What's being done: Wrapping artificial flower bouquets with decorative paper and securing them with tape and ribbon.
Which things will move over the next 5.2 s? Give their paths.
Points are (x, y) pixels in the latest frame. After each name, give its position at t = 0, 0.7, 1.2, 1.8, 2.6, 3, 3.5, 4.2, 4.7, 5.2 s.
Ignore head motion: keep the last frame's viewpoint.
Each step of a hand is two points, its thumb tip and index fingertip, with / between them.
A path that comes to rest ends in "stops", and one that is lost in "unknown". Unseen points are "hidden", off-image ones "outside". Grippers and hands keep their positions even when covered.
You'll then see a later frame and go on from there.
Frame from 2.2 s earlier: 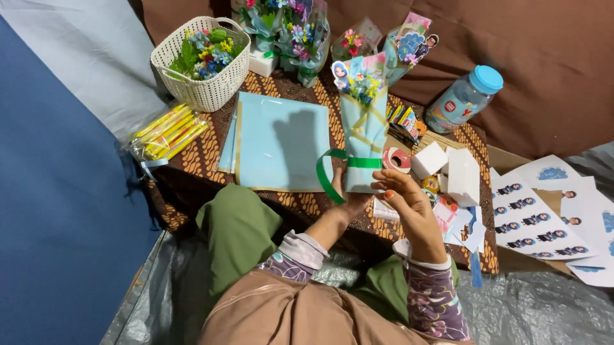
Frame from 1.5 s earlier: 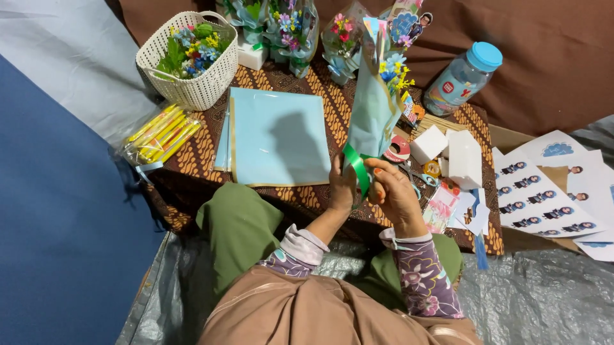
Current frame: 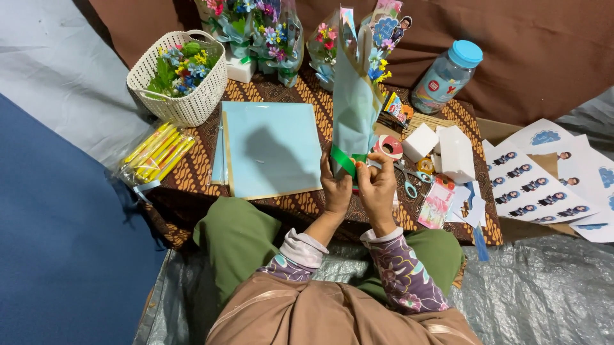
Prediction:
light blue paper-wrapped flower bouquet: (355, 103) (368, 103) (366, 106) (371, 109) (372, 114) (370, 119) (367, 124) (365, 117) (370, 117) (352, 118)
green ribbon strip: (345, 161) (350, 164) (353, 159) (357, 161) (361, 163) (356, 164) (367, 162) (360, 161) (362, 166) (337, 163)
left hand: (351, 165)/(331, 145) (360, 170)/(339, 148) (356, 165)/(342, 146) (351, 167)/(339, 148) (359, 167)/(340, 148) (354, 163)/(339, 148) (353, 168)/(338, 149) (354, 163)/(336, 146) (350, 162)/(337, 141) (327, 147)/(342, 154)
right hand: (362, 163)/(370, 155) (369, 158)/(379, 154) (365, 162)/(379, 152) (375, 162)/(394, 140) (368, 171)/(392, 143) (358, 189)/(390, 156) (376, 166)/(373, 165) (362, 142)/(365, 155) (390, 180)/(389, 188) (368, 173)/(358, 164)

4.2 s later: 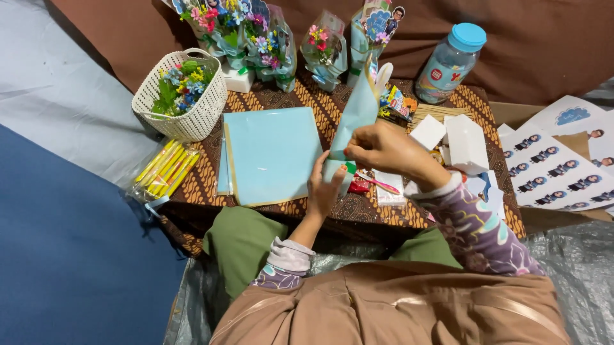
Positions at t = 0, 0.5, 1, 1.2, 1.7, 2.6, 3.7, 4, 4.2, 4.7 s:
light blue paper-wrapped flower bouquet: (357, 121) (362, 120) (345, 122) (348, 122) (360, 122) (363, 129) (369, 127) (368, 125) (363, 124) (343, 124)
green ribbon strip: (349, 166) (356, 169) (333, 168) (335, 171) (351, 178) (335, 174) (368, 175) stops
left hand: (348, 167)/(331, 151) (345, 167)/(331, 146) (322, 153)/(338, 158) (324, 164)/(339, 165) (340, 171)/(342, 163) (333, 173)/(338, 183) (353, 183)/(353, 174) (356, 179)/(351, 176) (358, 179)/(331, 162) (352, 176)/(328, 154)
right hand: (349, 147)/(354, 159) (384, 182)/(384, 190) (365, 176)/(356, 167) (358, 174)/(363, 154) (372, 179)/(378, 156) (375, 182)/(378, 160) (367, 186)/(377, 163) (365, 187)/(381, 165) (366, 187)/(380, 163) (369, 185)/(380, 159)

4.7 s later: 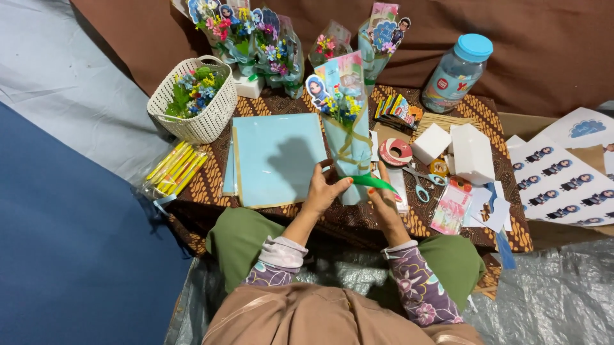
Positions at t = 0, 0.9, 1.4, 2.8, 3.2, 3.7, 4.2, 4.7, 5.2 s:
light blue paper-wrapped flower bouquet: (346, 129) (327, 136) (335, 141) (324, 143) (325, 143) (326, 145) (324, 150) (318, 155) (315, 157)
green ribbon strip: (369, 181) (344, 179) (355, 189) (345, 183) (345, 184) (346, 187) (352, 188) (352, 190) (349, 193)
left hand: (354, 181)/(332, 159) (336, 183)/(313, 167) (341, 192)/(325, 174) (335, 185)/(319, 175) (339, 187)/(319, 176) (340, 191)/(319, 177) (341, 195)/(322, 175) (340, 200)/(331, 184) (348, 202)/(328, 185)
right hand: (371, 190)/(383, 164) (371, 205)/(373, 197) (375, 182)/(376, 188) (354, 191)/(354, 186) (348, 195)/(359, 184) (354, 182)/(348, 181) (359, 181)/(360, 184) (356, 185)/(356, 186) (354, 186)/(354, 187)

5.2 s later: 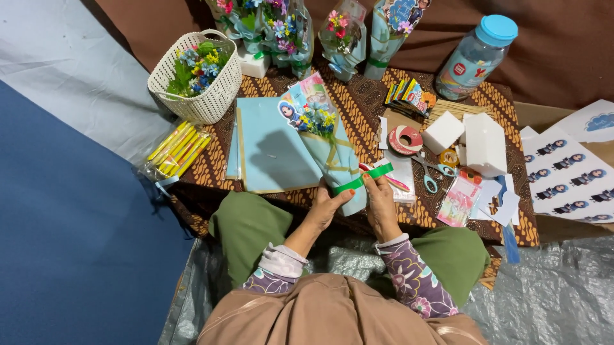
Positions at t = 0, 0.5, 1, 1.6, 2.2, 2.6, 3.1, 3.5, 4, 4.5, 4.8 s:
light blue paper-wrapped flower bouquet: (326, 142) (319, 139) (313, 135) (321, 133) (321, 132) (323, 132) (320, 131) (265, 135) (352, 123) (369, 116) (368, 123)
green ribbon strip: (360, 181) (359, 180) (349, 190) (359, 173) (358, 172) (357, 172) (352, 169) (291, 150) (366, 161) (377, 157) (375, 164)
red tape dispenser: hidden (365, 177) (365, 177) (365, 177) (365, 177) (365, 177) (365, 177) (365, 177) (365, 177) (376, 182) (383, 187)
pink craft knife: (396, 182) (396, 182) (396, 182) (396, 182) (396, 182) (396, 182) (388, 177) (384, 174) hidden hidden hidden
left hand: (360, 190)/(338, 171) (356, 187)/(325, 164) (349, 183)/(318, 161) (353, 186)/(326, 166) (349, 179)/(332, 164) (347, 177)/(330, 164) (336, 173)/(325, 167) (278, 158)/(281, 157) (356, 161)/(350, 157) (375, 156)/(366, 150) (372, 161)/(359, 157)
right hand: (366, 174)/(366, 175) (358, 184)/(355, 181) (348, 195)/(344, 195) (370, 166)/(368, 176) (368, 166)/(365, 171) (369, 163)/(367, 169) (377, 162)/(378, 167) (400, 184)/(397, 182) (378, 188)/(374, 180) (378, 190)/(379, 188) (381, 191)/(380, 190)

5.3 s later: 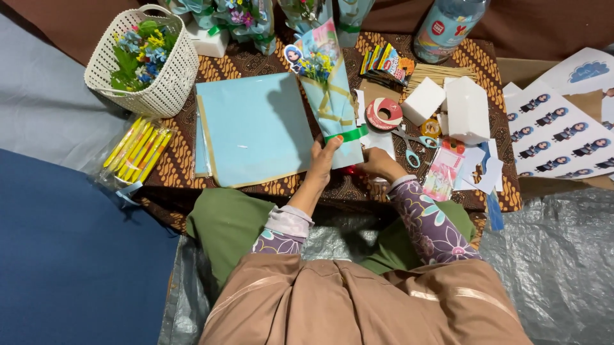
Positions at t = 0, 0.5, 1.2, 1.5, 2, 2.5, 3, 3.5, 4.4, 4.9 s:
light blue paper-wrapped flower bouquet: (328, 94) (304, 99) (330, 90) (331, 93) (324, 95) (302, 99) (295, 99) (291, 100) (310, 94) (310, 94)
green ribbon strip: (348, 135) (324, 128) (344, 145) (339, 148) (334, 150) (324, 140) (318, 133) (316, 128) (332, 127) (333, 133)
red tape dispenser: (350, 170) (348, 158) (352, 160) (348, 161) (344, 161) (341, 157) (338, 152) (337, 149) (353, 144) (350, 139)
left hand: (346, 135)/(333, 130) (306, 133)/(315, 130) (332, 145)/(327, 128) (324, 149)/(323, 133) (319, 150)/(321, 131) (306, 146)/(308, 124) (298, 140)/(302, 124) (293, 135)/(303, 125) (319, 132)/(320, 126) (328, 133)/(305, 133)
right hand: (355, 169)/(363, 167) (356, 161)/(357, 164) (345, 166)/(349, 167) (346, 167)/(351, 169) (350, 167)/(352, 167) (351, 168)/(353, 168) (348, 169)/(352, 169) (346, 168)/(349, 167) (345, 157)/(368, 146) (358, 154)/(382, 137)

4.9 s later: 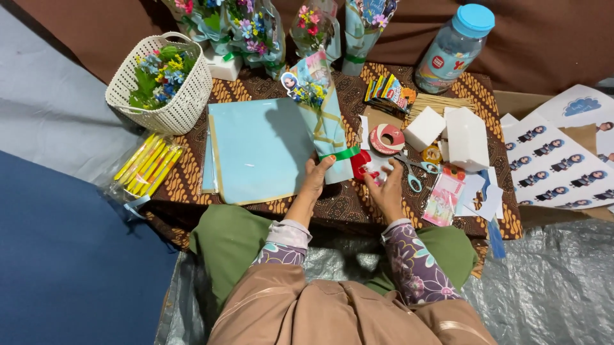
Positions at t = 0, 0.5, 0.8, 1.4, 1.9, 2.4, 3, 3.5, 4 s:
light blue paper-wrapped flower bouquet: (322, 117) (332, 121) (332, 120) (330, 121) (331, 123) (333, 121) (339, 124) (343, 122) (347, 124)
green ribbon strip: (342, 154) (348, 165) (347, 165) (344, 168) (341, 169) (340, 171) (344, 176) (349, 177) (351, 180)
left hand: (338, 154)/(315, 153) (348, 167)/(330, 152) (351, 167)/(333, 152) (350, 169)/(333, 152) (352, 170)/(335, 154) (352, 171)/(335, 154) (355, 177)/(335, 158) (354, 184)/(338, 161) (359, 191)/(345, 158)
right hand: (366, 175)/(389, 161) (359, 178)/(359, 175) (356, 177)/(355, 174) (352, 173)/(352, 171) (349, 173)/(351, 169) (349, 174)/(354, 169) (353, 176)/(358, 175) (354, 177)/(370, 172) (356, 180)/(378, 157)

